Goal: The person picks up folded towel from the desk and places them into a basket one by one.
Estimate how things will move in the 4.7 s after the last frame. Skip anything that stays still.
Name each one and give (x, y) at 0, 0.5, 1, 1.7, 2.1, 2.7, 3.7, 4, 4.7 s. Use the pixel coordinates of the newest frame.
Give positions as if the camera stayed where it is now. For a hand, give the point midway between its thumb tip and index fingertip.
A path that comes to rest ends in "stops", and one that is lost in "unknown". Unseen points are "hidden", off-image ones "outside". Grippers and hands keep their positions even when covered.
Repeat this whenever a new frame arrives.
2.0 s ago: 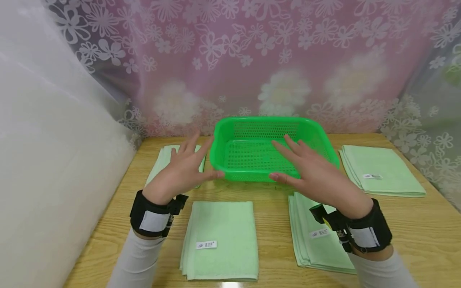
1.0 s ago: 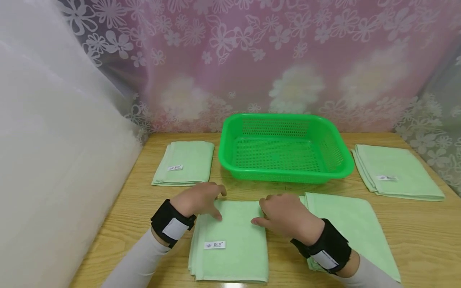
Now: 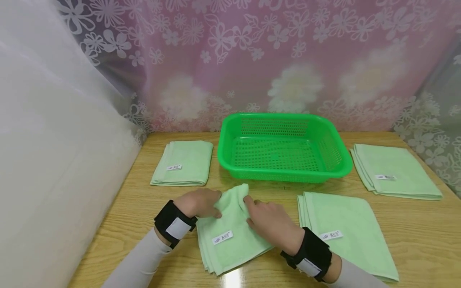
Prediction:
folded light green towel: (231, 229) (229, 220) (229, 193) (268, 148) (286, 134) (290, 131) (291, 125) (287, 129) (280, 144)
left hand: (224, 209) (218, 202) (208, 169) (235, 131) (261, 124) (268, 127) (269, 127) (266, 129) (260, 146)
right hand: (251, 212) (247, 202) (252, 186) (292, 142) (314, 127) (319, 123) (318, 121) (313, 125) (302, 141)

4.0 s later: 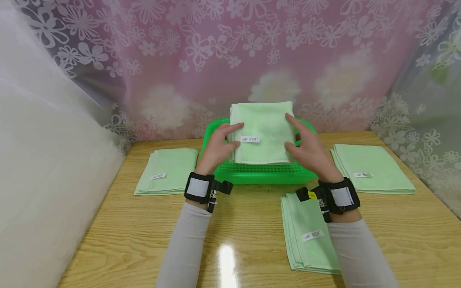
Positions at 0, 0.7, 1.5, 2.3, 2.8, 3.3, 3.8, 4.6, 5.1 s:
folded light green towel: (263, 133) (259, 148) (255, 155) stops
left hand: (245, 133) (242, 150) (240, 157) (241, 164) (244, 159) (243, 155) (244, 143) (245, 121) (247, 122)
right hand: (289, 128) (281, 143) (275, 154) (274, 164) (277, 166) (275, 158) (276, 147) unknown

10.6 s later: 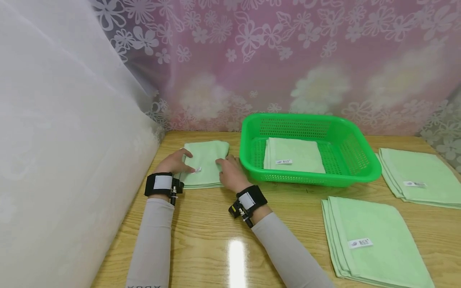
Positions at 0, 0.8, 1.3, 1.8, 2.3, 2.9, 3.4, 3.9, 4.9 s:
folded light green towel: (203, 164) (202, 165) (198, 159) (191, 151) (191, 146) (196, 138) (210, 132) (246, 126) (320, 132)
left hand: (197, 163) (197, 163) (193, 155) (184, 147) (184, 144) (186, 138) (196, 130) (227, 124) (304, 124)
right hand: (222, 167) (224, 166) (217, 159) (210, 149) (212, 144) (219, 137) (233, 130) (273, 122) (350, 127)

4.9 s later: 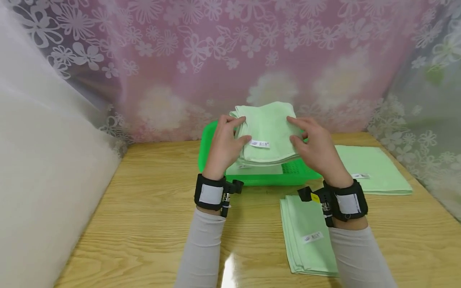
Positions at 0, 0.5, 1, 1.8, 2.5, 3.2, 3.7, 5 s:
folded light green towel: (266, 134) (258, 141) (255, 150) (253, 152) (254, 154) stops
left hand: (251, 127) (245, 134) (242, 147) (235, 151) (234, 155) (254, 159) (255, 160) (250, 123)
right hand: (291, 128) (279, 135) (273, 146) (272, 150) (277, 158) (265, 160) (263, 160) (277, 121)

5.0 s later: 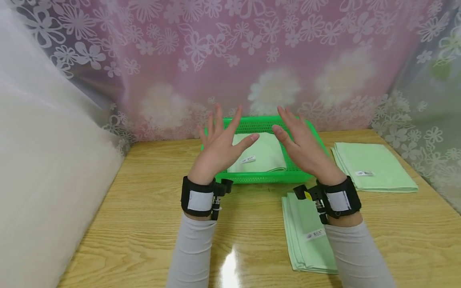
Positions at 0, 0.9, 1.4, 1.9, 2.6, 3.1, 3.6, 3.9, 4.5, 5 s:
folded light green towel: (316, 234) (316, 234) (316, 234) (316, 234) (316, 234) (316, 234) (328, 233) (328, 231) (335, 223) (331, 201)
left hand: (251, 120) (258, 120) (283, 132) (305, 147) (315, 204) (312, 225) (312, 228) (314, 224) (315, 217) (310, 199)
right hand: (277, 118) (360, 112) (358, 116) (371, 134) (379, 185) (347, 225) (346, 228) (347, 231) (358, 223) (358, 199)

